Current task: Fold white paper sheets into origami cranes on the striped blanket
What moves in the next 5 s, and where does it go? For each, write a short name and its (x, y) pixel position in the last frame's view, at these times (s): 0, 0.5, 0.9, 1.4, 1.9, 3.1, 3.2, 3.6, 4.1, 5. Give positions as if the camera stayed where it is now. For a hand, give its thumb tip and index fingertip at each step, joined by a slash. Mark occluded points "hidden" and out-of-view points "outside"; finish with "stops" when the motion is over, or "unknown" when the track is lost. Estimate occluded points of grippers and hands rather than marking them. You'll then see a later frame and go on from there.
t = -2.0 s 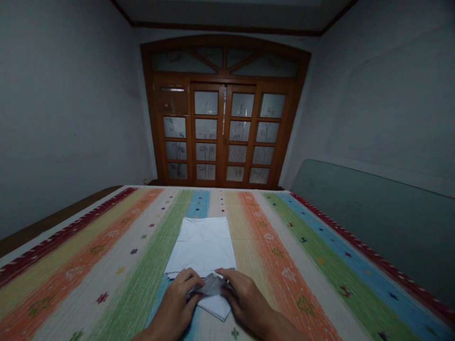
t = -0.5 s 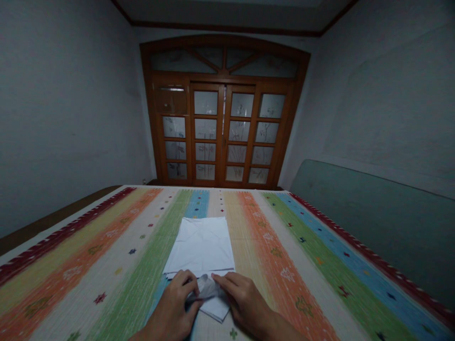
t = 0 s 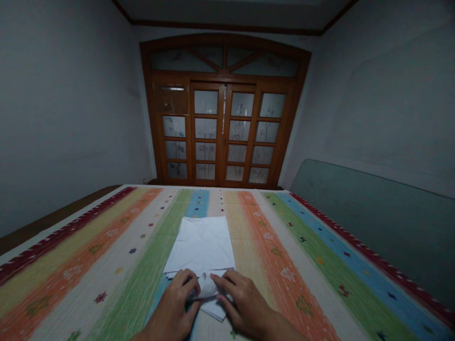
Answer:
partly folded white paper crane: (210, 296) (210, 296) (212, 296) (212, 297) (212, 299) (214, 306) (214, 308) (212, 309) (213, 311) (215, 316)
left hand: (195, 299)/(201, 300) (196, 296)/(208, 279) (198, 295)/(211, 280) (198, 295)/(212, 286) (201, 297)/(219, 289) (199, 301)/(209, 305) (199, 302)/(210, 305) (201, 308)/(210, 310) (200, 311)/(209, 308) (203, 318)/(209, 323)
right hand: (221, 300)/(209, 280) (221, 296)/(210, 278) (222, 294)/(211, 276) (223, 295)/(212, 279) (223, 295)/(212, 281) (223, 304)/(217, 303) (221, 305)/(218, 305) (220, 313)/(217, 307) (222, 306)/(215, 306) (224, 306)/(217, 302)

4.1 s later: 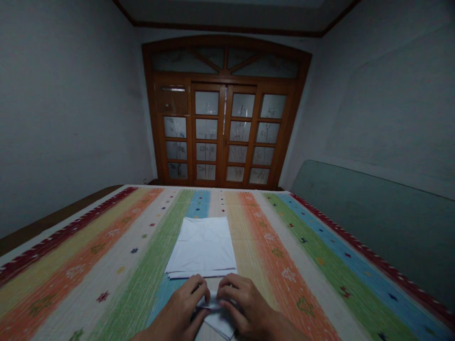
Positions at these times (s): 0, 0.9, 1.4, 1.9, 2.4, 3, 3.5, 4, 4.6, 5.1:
partly folded white paper crane: (215, 311) (216, 316) (217, 317) (216, 312) (214, 306) (214, 309) (215, 307) (214, 309) (213, 302) (216, 301)
left hand: (201, 311)/(210, 308) (204, 318)/(211, 323) (208, 311)/(208, 316) (201, 298)/(209, 296) (202, 302)/(212, 295) (197, 305)/(217, 300) (206, 296)/(208, 301) (207, 296)/(208, 301) (199, 296)/(207, 280) (203, 305)/(213, 301)
right hand: (223, 306)/(216, 306) (225, 306)/(218, 302) (227, 309)/(221, 302) (221, 313)/(215, 293) (225, 294)/(216, 286) (220, 297)/(215, 296) (222, 287)/(216, 289) (222, 293)/(217, 293) (228, 296)/(215, 272) (227, 295)/(221, 294)

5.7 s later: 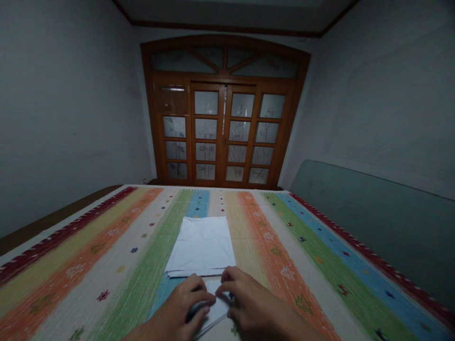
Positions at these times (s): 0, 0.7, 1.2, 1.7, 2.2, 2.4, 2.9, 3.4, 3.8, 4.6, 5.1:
partly folded white paper crane: (215, 310) (212, 308) (212, 302) (212, 301) (212, 302) (211, 300) (211, 298) (211, 297) (212, 299) (217, 299) (218, 303)
left hand: (205, 311)/(219, 304) (199, 300)/(209, 296) (201, 290)/(206, 276) (202, 294)/(207, 299) (206, 291)/(211, 283) (205, 292)/(213, 287) (206, 288)/(209, 285) (205, 291)/(210, 288) (204, 297)/(210, 292) (207, 298)/(215, 302) (205, 298)/(211, 302)
right hand: (229, 312)/(215, 301) (225, 316)/(218, 306) (225, 297)/(223, 293) (224, 296)/(224, 295) (222, 295)/(216, 296) (215, 303)/(217, 299) (214, 309)/(213, 304) (215, 300)/(215, 302) (217, 299)/(215, 301) (226, 297)/(222, 273) (232, 295)/(219, 297)

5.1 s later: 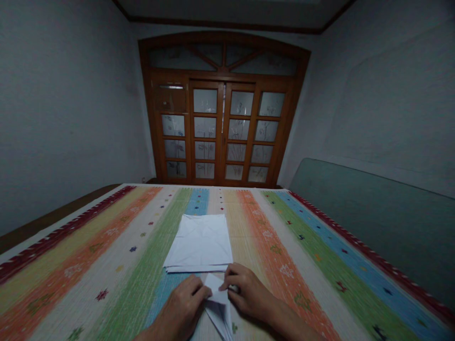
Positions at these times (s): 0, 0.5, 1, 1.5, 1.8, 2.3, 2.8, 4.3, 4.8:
partly folded white paper crane: (217, 301) (219, 305) (219, 308) (217, 306) (217, 303) (215, 299) (215, 288) (215, 291) (215, 293)
left hand: (204, 296)/(211, 300) (206, 317)/(219, 310) (199, 332)/(223, 323) (201, 328)/(223, 320) (203, 317)/(221, 306) (206, 310)/(215, 302) (209, 294)/(216, 288) (206, 292)/(212, 273) (206, 277)/(212, 277)
right hand: (231, 293)/(219, 295) (235, 299)/(219, 300) outside/(220, 297) outside/(218, 299) outside/(218, 297) (218, 329)/(218, 298) (226, 300)/(220, 297) (224, 276)/(218, 272) (223, 279)/(217, 276)

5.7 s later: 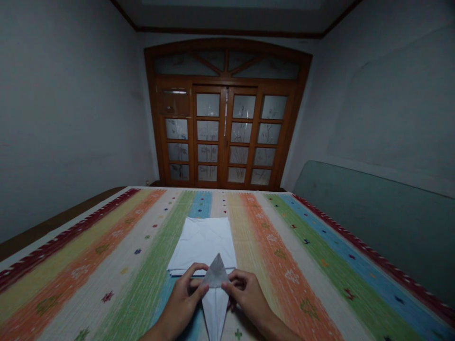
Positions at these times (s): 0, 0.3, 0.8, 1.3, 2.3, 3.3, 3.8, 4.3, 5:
partly folded white paper crane: (215, 296) (216, 296) (216, 296) (216, 295) (218, 299) (218, 272) (215, 292) stops
left hand: (212, 283)/(210, 272) (214, 285)/(212, 274) (218, 289)/(212, 273) (214, 283)/(210, 272) (211, 286)/(210, 284) (207, 270)/(206, 274) (207, 271)/(208, 276) (204, 291)/(209, 272) (203, 287)/(207, 286)
right hand: (218, 282)/(222, 288) (216, 282)/(224, 291) (217, 283)/(226, 291) (218, 281)/(221, 287) (221, 282)/(221, 283) (229, 272)/(230, 277) (234, 279)/(226, 283) (233, 299)/(227, 301) (229, 290)/(223, 277)

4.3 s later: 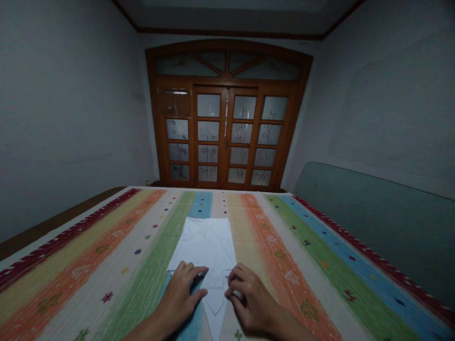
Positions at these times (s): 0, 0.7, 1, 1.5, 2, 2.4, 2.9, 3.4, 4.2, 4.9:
partly folded white paper crane: (215, 299) (215, 296) (216, 297) (216, 305) (216, 309) (214, 301) (214, 301) (214, 301) (215, 298) (217, 296)
left hand: (204, 292)/(209, 273) (203, 288)/(207, 286) (197, 291)/(213, 297) (197, 323)/(224, 294) (207, 316)/(221, 286) (198, 307)/(218, 294) (193, 301)/(207, 297) (191, 302)/(208, 297) (196, 296)/(210, 293) (205, 301)/(210, 298)
right hand: (233, 300)/(227, 302) (229, 291)/(223, 278) (234, 292)/(221, 293) (222, 312)/(213, 284) (221, 322)/(213, 283) (224, 328)/(214, 283) (231, 316)/(218, 285) (237, 307)/(222, 290) (236, 309)/(222, 292) (230, 310)/(218, 296)

